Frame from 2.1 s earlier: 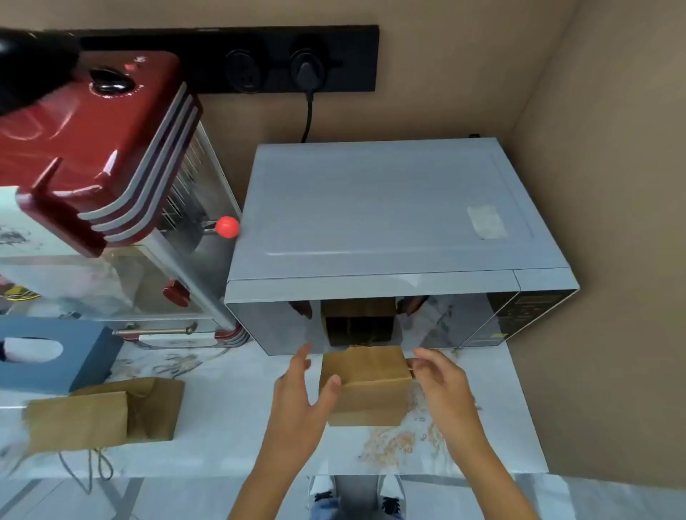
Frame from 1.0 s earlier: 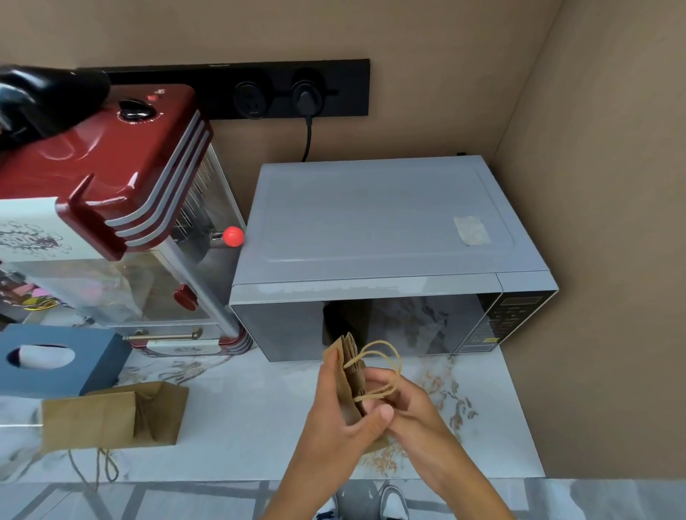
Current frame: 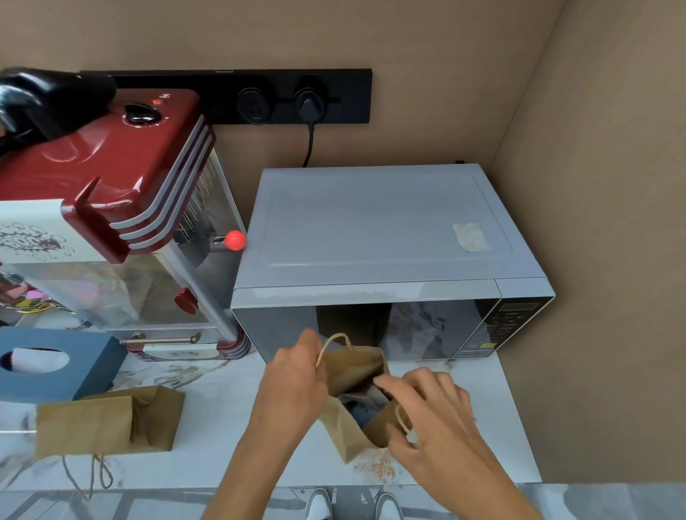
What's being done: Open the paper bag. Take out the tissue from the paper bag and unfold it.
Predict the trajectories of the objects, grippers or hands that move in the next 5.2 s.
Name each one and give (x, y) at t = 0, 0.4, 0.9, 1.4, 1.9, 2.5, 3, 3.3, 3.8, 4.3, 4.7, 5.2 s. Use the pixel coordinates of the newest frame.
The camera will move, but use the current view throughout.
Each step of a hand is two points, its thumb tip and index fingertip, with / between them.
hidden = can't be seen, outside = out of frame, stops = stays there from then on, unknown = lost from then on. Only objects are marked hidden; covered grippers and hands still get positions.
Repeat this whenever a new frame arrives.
brown paper bag with handles: (359, 402) (372, 403) (375, 403) (380, 399) (355, 384) (376, 384) stops
white tissue: (364, 400) (364, 400) (364, 400) (351, 385) (338, 371) (371, 334) (436, 345) (432, 317) (445, 307) (428, 307) (411, 298) (405, 307)
left hand: (314, 360)/(318, 358) (345, 377)/(355, 378) (326, 405)/(340, 360) (332, 416)/(352, 360) (330, 367)/(339, 343) (334, 317)/(348, 312) (390, 366)/(393, 320) (388, 324)/(369, 285) (395, 360)/(395, 328) (393, 346)/(393, 330) (384, 320)/(393, 314) (383, 316)/(380, 315)
right hand: (388, 427)/(371, 382) (388, 410)/(384, 377) (447, 403)/(418, 391) (375, 428)/(368, 423) (383, 381)/(369, 381) (434, 354)/(409, 355) (450, 361)/(441, 345) (441, 364)/(438, 334) (442, 354)/(448, 319) (428, 345)/(442, 337) (423, 328)/(418, 311) (416, 336)/(429, 334)

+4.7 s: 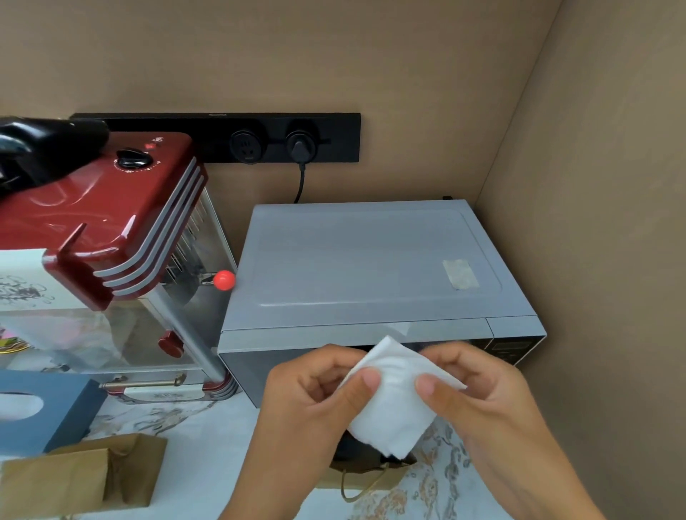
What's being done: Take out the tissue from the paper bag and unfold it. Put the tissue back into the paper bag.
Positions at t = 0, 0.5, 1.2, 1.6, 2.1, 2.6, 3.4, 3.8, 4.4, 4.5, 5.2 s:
brown paper bag with handles: (362, 461) (362, 461) (362, 461) (362, 461) (362, 461) (347, 422) (336, 413) (338, 416) (346, 419) stops
white tissue: (397, 397) (386, 407) (410, 420) (411, 419) (419, 393) (344, 423) (333, 438) hidden hidden hidden hidden
left hand: (375, 375)/(384, 368) (373, 373)/(370, 368) (380, 402)/(370, 391) (375, 391)/(360, 388) (344, 374)/(334, 359) (316, 421)/(335, 384) (307, 445)/(318, 375) (310, 439)/(317, 373) (315, 439)/(320, 377) stops
right hand: (414, 385)/(409, 364) (408, 391)/(421, 390) (428, 386)/(424, 387) (421, 375)/(435, 391) (417, 375)/(408, 352) (377, 426)/(362, 427) (332, 426)/(331, 426) (333, 430)/(345, 432) (349, 433)/(352, 432) (349, 427)/(351, 428) (322, 445)/(319, 442)

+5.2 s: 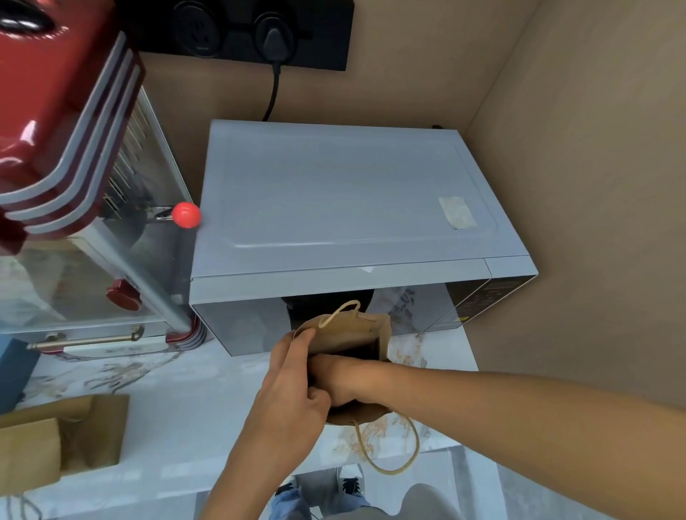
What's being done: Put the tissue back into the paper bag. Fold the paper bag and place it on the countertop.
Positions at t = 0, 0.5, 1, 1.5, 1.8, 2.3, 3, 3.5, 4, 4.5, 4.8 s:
brown paper bag with handles: (348, 370) (354, 364) (358, 363) (354, 365) (361, 370) (364, 371) (365, 386) (359, 393) (347, 406) (421, 455) outside
left hand: (311, 387)/(313, 323) (318, 383)/(313, 321) (326, 379)/(329, 317) (346, 361)/(315, 301) (278, 383)/(290, 361) (339, 385)/(332, 364) (345, 383)/(335, 351) (341, 379)/(334, 353) (328, 394)/(328, 384) (391, 433)/(395, 424) (508, 492)/(513, 481)
right hand: (313, 390)/(308, 387) (353, 375)/(340, 371) (361, 367)/(351, 364) (345, 375)/(341, 379) (375, 326)/(360, 342) (390, 374)/(385, 361) (387, 379)/(389, 363) (373, 385)/(376, 354) (377, 385)/(376, 379) (444, 428)/(449, 430) (564, 478)/(581, 485)

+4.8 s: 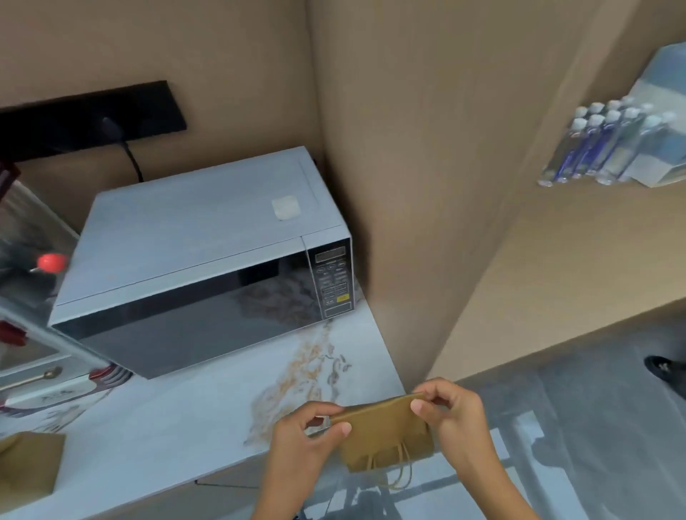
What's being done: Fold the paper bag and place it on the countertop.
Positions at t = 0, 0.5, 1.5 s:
brown paper bag with handles: (384, 434) (538, 380) (589, 231)
left hand: (348, 426)/(347, 414) (492, 383)/(499, 382) (548, 237)/(559, 231)
right hand: (412, 406)/(409, 403) (545, 361)/(550, 352) (586, 227)/(592, 220)

